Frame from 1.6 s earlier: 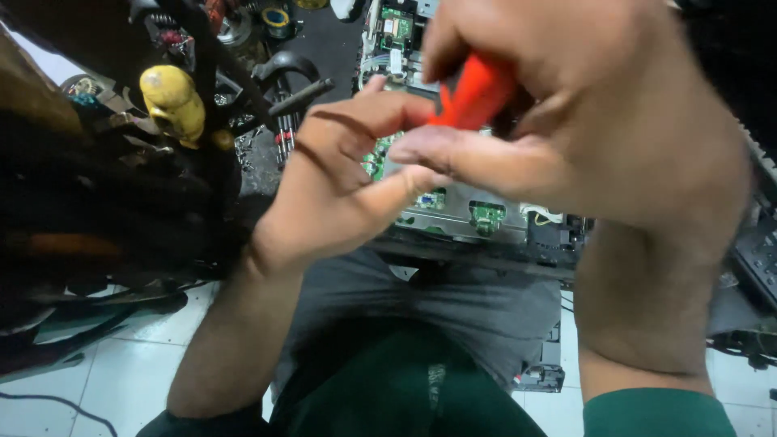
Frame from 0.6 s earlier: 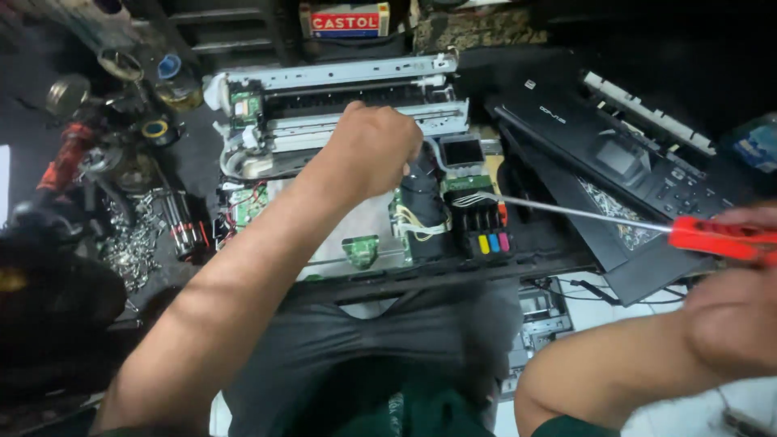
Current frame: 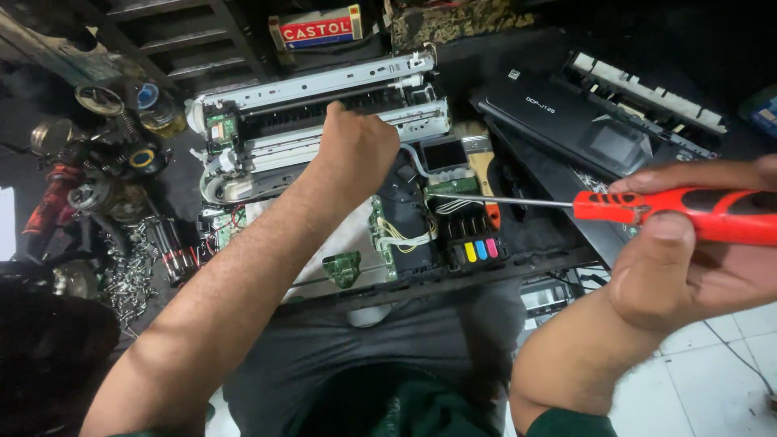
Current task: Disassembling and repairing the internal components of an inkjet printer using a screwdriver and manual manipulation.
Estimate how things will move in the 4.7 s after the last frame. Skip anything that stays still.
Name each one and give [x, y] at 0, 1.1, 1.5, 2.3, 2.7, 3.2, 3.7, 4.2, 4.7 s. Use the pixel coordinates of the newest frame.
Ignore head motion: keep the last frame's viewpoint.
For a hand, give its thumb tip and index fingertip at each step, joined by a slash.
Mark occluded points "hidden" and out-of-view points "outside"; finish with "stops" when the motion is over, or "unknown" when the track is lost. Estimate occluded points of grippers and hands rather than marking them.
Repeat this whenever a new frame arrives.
red-handled screwdriver: [607, 208] [368, 224] [247, 248] [107, 287] [75, 303] outside outside outside outside
left hand: [359, 166]/[369, 165] [186, 276]/[190, 269] [211, 292]/[198, 300] [223, 289]/[213, 291] [227, 288]/[215, 290] [221, 308]/[220, 294] [210, 320]/[222, 296] [209, 314]/[216, 301] [201, 312]/[208, 305]
right hand: [672, 210]/[716, 175] [425, 234]/[425, 190] [283, 245]/[275, 189] [61, 269]/[125, 241] [12, 304]/[100, 259] outside outside outside outside

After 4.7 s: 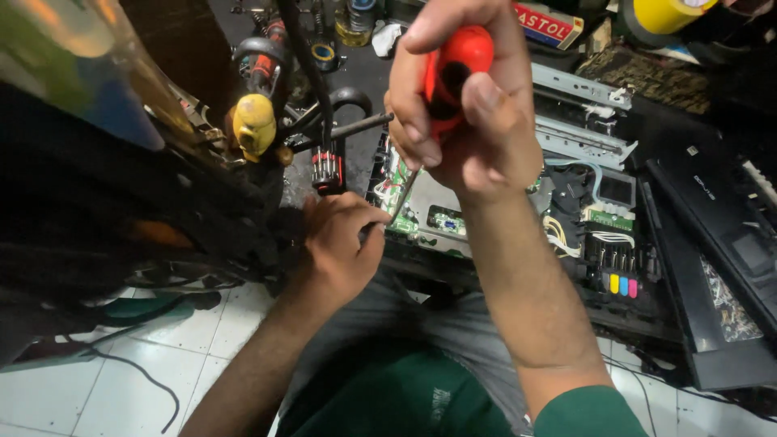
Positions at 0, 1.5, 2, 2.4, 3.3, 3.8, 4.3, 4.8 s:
red-handled screwdriver: [437, 115] [456, 135] [447, 138] [470, 127] [465, 139] [469, 147] [458, 133] [447, 143]
left hand: [377, 226]/[387, 223] [446, 184]/[436, 150] [448, 171]/[458, 162] [451, 175]/[463, 150] [460, 165]/[471, 92] [451, 178]/[471, 121] [447, 167]/[475, 157] [441, 171]/[460, 181]
right hand: [475, 85]/[426, 46] [387, 120]/[475, 110] [475, 101]/[481, 41] [431, 140]/[503, 88] [462, 134]/[520, 89] [448, 133]/[495, 91] [440, 128]/[478, 91] [405, 153]/[433, 123]

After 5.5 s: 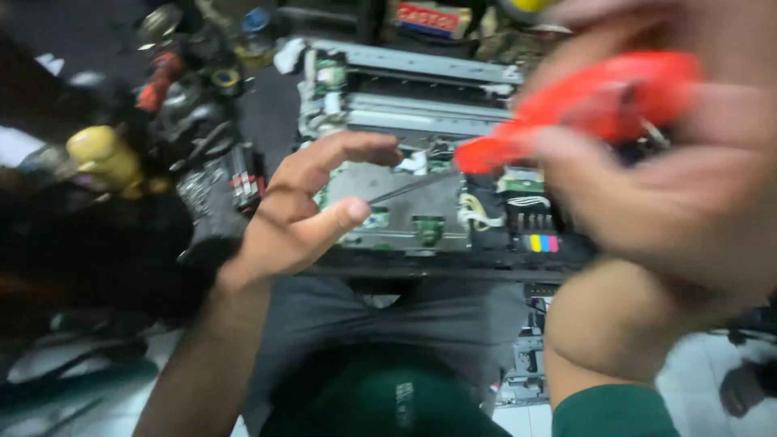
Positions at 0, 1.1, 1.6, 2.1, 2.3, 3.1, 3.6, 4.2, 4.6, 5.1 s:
red-handled screwdriver: [504, 146] hidden [617, 225] [487, 165] [482, 162] [467, 157] [399, 102] [359, 76] [317, 51] [306, 54]
left hand: [372, 197]/[395, 143] [480, 131]/[479, 144] [300, 172]/[300, 151] [341, 187]/[329, 178] [344, 187]/[337, 178] [352, 190]/[341, 181] [351, 193]/[338, 178] [301, 169]/[299, 152] [312, 170]/[303, 175] [315, 179]/[293, 161]

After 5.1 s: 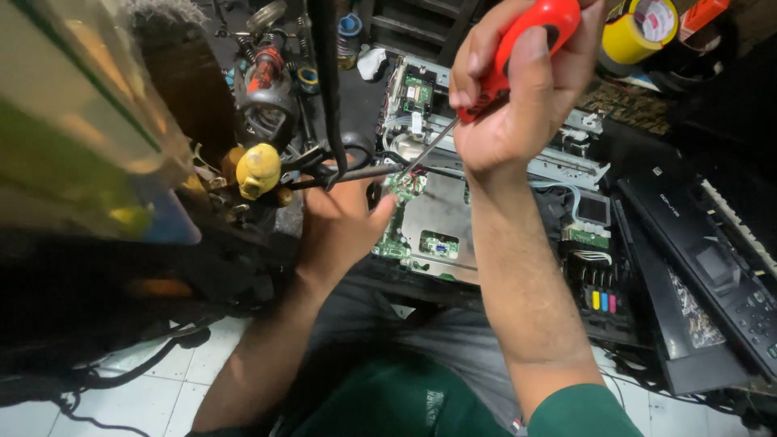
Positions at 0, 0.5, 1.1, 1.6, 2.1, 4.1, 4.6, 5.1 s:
red-handled screwdriver: [476, 104] [460, 101] [447, 100] [427, 96] [428, 98] [442, 96] [452, 94] [443, 99]
left hand: [393, 198]/[375, 177] [392, 197]/[386, 187] [386, 198]/[388, 191] [394, 157]/[401, 132] [413, 152]/[412, 137] [433, 153]/[418, 151] [435, 147]/[429, 153] [432, 148]/[429, 149]
right hand: [535, 32]/outside [507, 19]/outside [473, 24]/[474, 1] [452, 17]/[434, 27] [409, 28]/[457, 32] unknown

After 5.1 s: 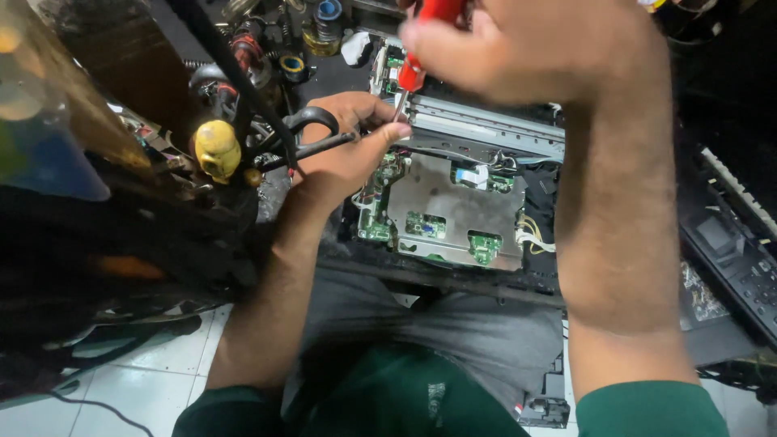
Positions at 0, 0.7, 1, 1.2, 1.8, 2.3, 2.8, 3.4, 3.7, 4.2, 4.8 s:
red-handled screwdriver: [412, 73] [402, 77] [741, 112] outside [625, 276] [621, 257] [628, 242] outside outside outside [629, 302]
left hand: [408, 126]/[406, 128] [406, 127]/[404, 133] [381, 185]/[376, 137] [372, 323]/[386, 320] [448, 258]/[461, 248] [426, 271]/[434, 278] [434, 263]/[445, 266] [439, 259]/[453, 257] [431, 258]/[447, 253] [428, 262]/[442, 260] [423, 260]/[438, 260]
right hand: [414, 33]/[465, 66] [389, 54]/[449, 64] outside outside [617, 296]/[631, 264] [598, 267]/[602, 267] [608, 252]/[610, 251] outside outside outside [631, 314]/[636, 306]

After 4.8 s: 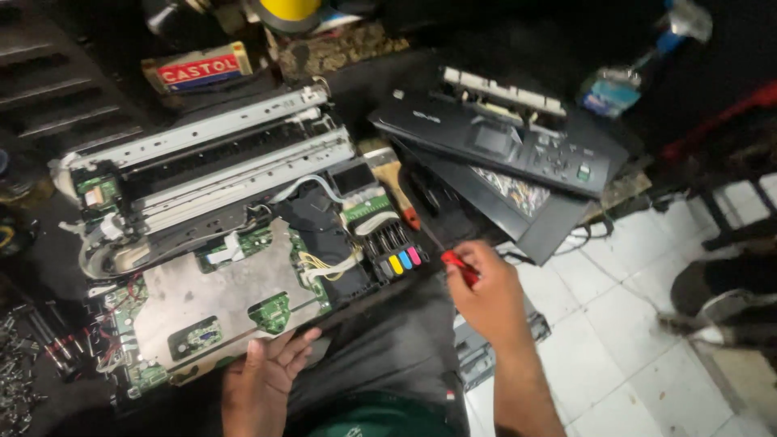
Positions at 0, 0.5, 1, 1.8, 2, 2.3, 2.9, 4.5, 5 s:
red-handled screwdriver: [447, 256] [436, 225] [425, 214] [455, 250] [368, 327] outside [26, 361] [74, 302] [74, 302]
left hand: [254, 341]/[282, 321] [238, 346]/[267, 319] [233, 346]/[258, 338] [269, 414]/[285, 396] outside outside [31, 398]/outside outside/[11, 408] unknown
right hand: [453, 267]/[454, 256] [436, 234]/[442, 222] [427, 224]/[432, 212] [463, 294]/[438, 251] [357, 375]/[347, 336] outside [390, 335]/[371, 295] [478, 281]/[459, 246] [545, 265]/[536, 238]

